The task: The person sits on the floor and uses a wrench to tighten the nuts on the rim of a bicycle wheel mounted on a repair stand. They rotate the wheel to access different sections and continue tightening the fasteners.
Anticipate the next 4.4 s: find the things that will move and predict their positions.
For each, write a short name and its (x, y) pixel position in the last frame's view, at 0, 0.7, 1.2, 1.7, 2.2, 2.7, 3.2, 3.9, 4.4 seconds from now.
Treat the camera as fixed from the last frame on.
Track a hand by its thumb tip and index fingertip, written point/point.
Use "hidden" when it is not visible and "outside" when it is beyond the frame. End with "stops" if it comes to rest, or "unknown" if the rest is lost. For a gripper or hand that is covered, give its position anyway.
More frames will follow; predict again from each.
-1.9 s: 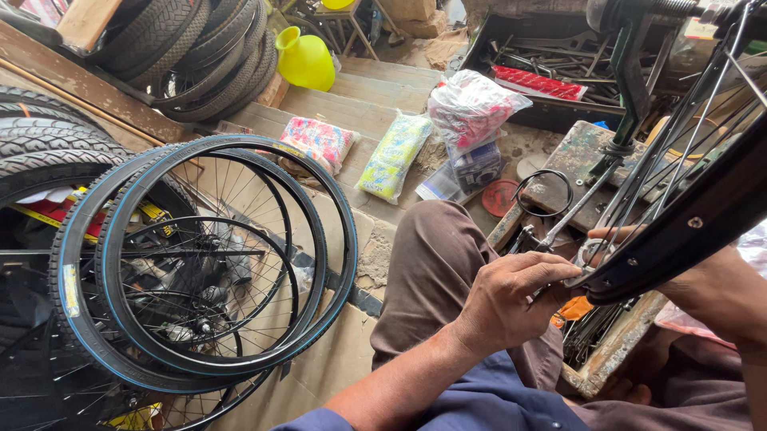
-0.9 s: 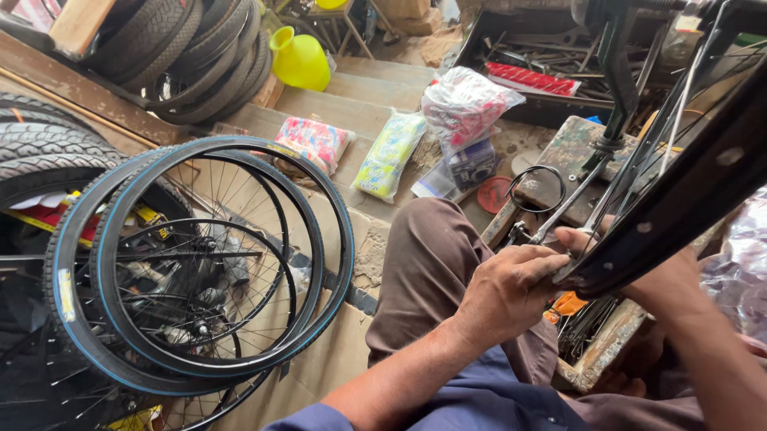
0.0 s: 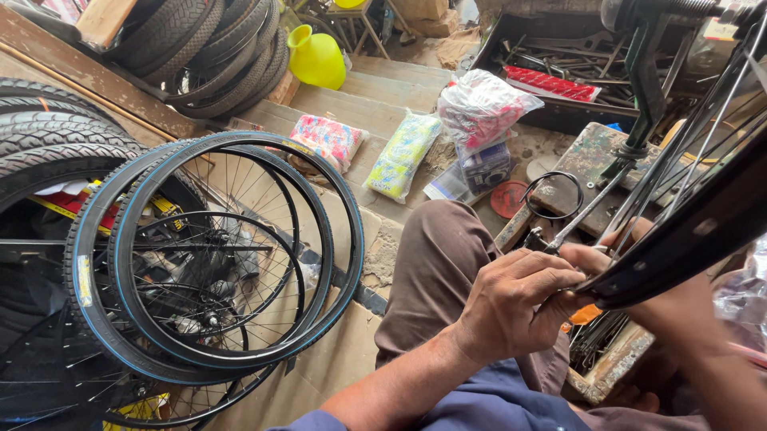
black spoked bicycle wheel: (693, 192) (691, 198) (682, 204) (680, 203) (679, 207) (679, 208) (667, 217) stops
right hand: (579, 256)/(603, 253) (603, 247)/(591, 249) (596, 239)/(605, 240) (594, 253)/(594, 248) (622, 253)/(622, 235) (614, 246)/(609, 247) (601, 263)/(599, 243) (609, 237)/(607, 260) (608, 253)/(598, 237)

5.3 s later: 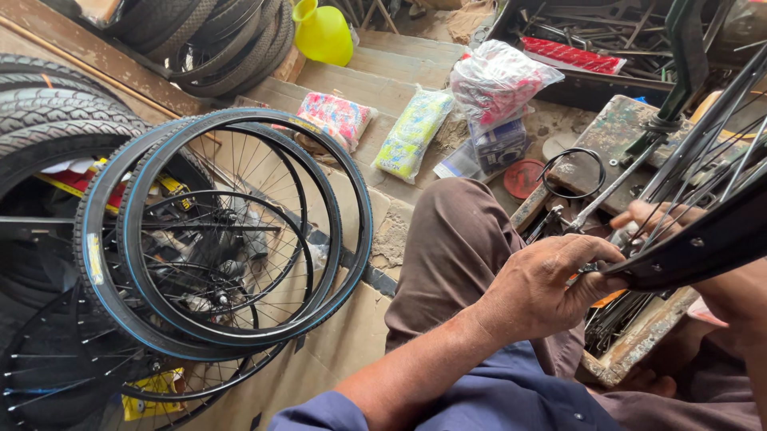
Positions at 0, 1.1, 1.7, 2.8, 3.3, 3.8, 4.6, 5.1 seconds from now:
black spoked bicycle wheel: (702, 194) (721, 177) (721, 171) (730, 158) (757, 120) (739, 106) (748, 138) (745, 152)
small silver spoke wrench: (624, 237) (624, 238) (622, 233) (626, 232) (646, 222) (672, 210) (626, 226) (632, 226)
left hand: (625, 285)/(612, 269) (628, 285)/(613, 267) (626, 284)/(615, 264) (628, 281)/(614, 261) (623, 280)/(621, 253) (617, 279)/(618, 259) (601, 279)/(610, 254) (611, 277)/(615, 253)
right hand: (645, 214)/(627, 223) (629, 231)/(618, 221) (636, 229)/(644, 234) (637, 256)/(623, 233) (633, 254)/(635, 235) (669, 224)/(666, 217) (636, 243)/(608, 218) (616, 238)/(617, 229)

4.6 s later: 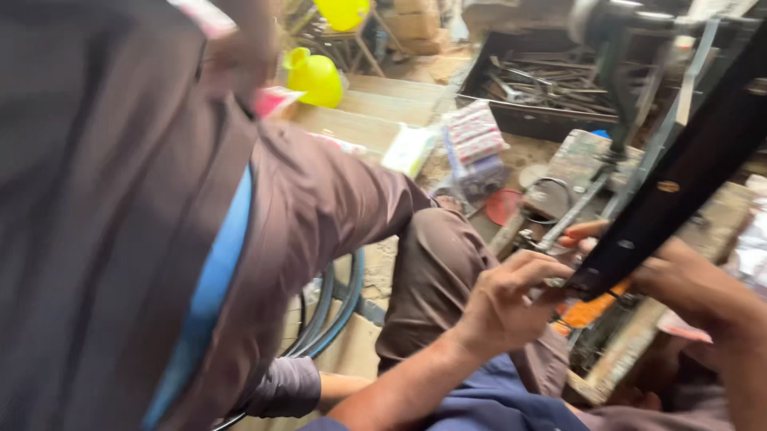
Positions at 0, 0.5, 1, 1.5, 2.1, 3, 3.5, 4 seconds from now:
black spoked bicycle wheel: (671, 168) (671, 179) (658, 192) (656, 211) (635, 213) (640, 239) stops
small silver spoke wrench: (586, 247) (592, 247) (592, 248) (589, 253) (596, 247) (612, 254) (636, 258) (630, 261)
left hand: (565, 295)/(568, 272) (573, 293)/(573, 271) (572, 293)/(570, 279) (571, 295)/(568, 277) (569, 295)/(567, 272) (458, 230)/(443, 206) stops
right hand: (595, 262)/(572, 240) (578, 258)/(580, 250) (569, 255)/(596, 263) (571, 253)/(586, 252) (603, 240)/(602, 242) (623, 251)/(620, 236) (635, 255)/(636, 241) (633, 255)/(638, 241)

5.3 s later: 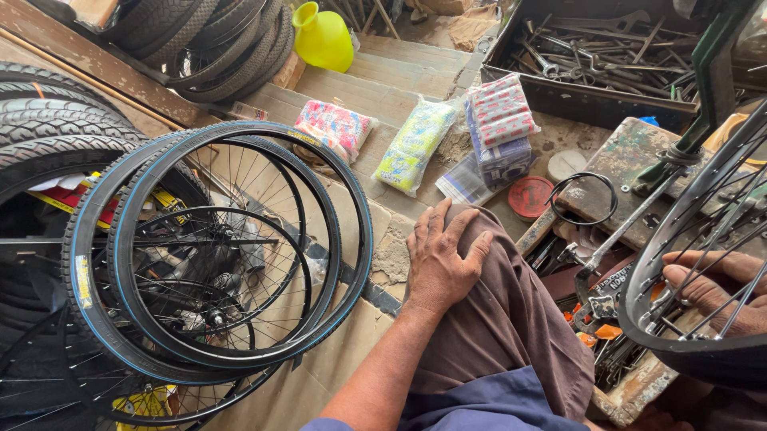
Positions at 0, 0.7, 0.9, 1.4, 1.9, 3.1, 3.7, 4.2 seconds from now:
black spoked bicycle wheel: (707, 249) (717, 245) (720, 243) (724, 240) (722, 239) (732, 233) (723, 231) (724, 235)
small silver spoke wrench: (665, 287) (659, 275) (656, 272) (630, 284) (646, 274) (661, 263) (666, 285) (667, 288)
right hand: (672, 273)/(670, 266) (665, 276)/(668, 261) (662, 272)/(665, 258) (639, 268)/(632, 272) (631, 267)/(647, 273) (659, 259)/(674, 249) (670, 257)/(683, 246) (665, 258)/(679, 246)

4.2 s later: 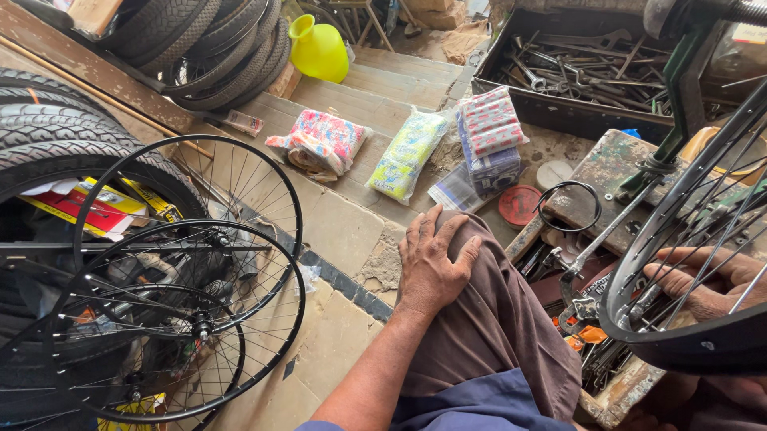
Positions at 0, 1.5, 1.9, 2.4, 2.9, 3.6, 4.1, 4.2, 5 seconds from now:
black spoked bicycle wheel: (698, 239) (695, 246) (701, 235) outside outside outside outside outside outside
left hand: (479, 243)/(464, 217) (477, 245)/(463, 219) (478, 244)/(463, 217) (480, 242)/(464, 216) (668, 247)/(671, 227) (727, 264)/(732, 248) (707, 290)/(710, 240) (608, 251)/(609, 210) (534, 257)/(518, 238)
right hand: (644, 262)/(656, 251) (639, 268)/(652, 256) (640, 270)/(651, 258) (644, 272)/(654, 263) (701, 274)/(708, 264) (721, 269)/(728, 254) (710, 285)/(723, 268) (700, 296)/(714, 279) (656, 298)/(680, 300)

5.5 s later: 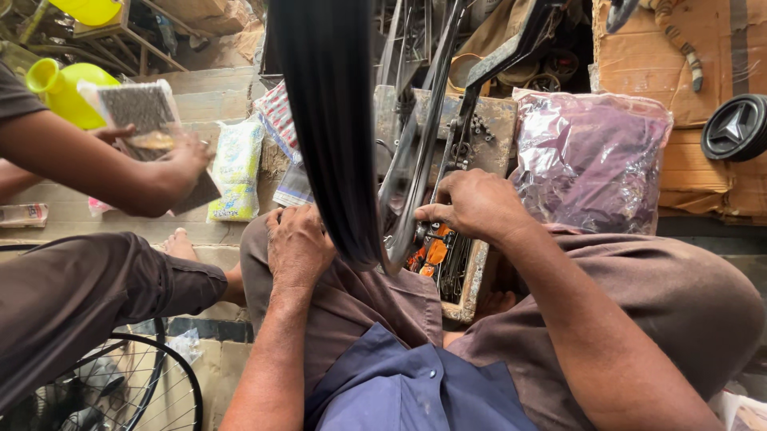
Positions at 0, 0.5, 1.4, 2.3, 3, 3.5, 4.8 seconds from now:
black spoked bicycle wheel: (354, 126) (354, 126) (363, 130) (364, 134) (367, 135) (360, 135) (388, 140)
left hand: (331, 218)/(323, 216) (338, 241)/(336, 237) (384, 262)/(386, 236) (383, 261)/(389, 242) (386, 263)/(390, 243) (384, 262)/(388, 243) (380, 257)/(375, 242)

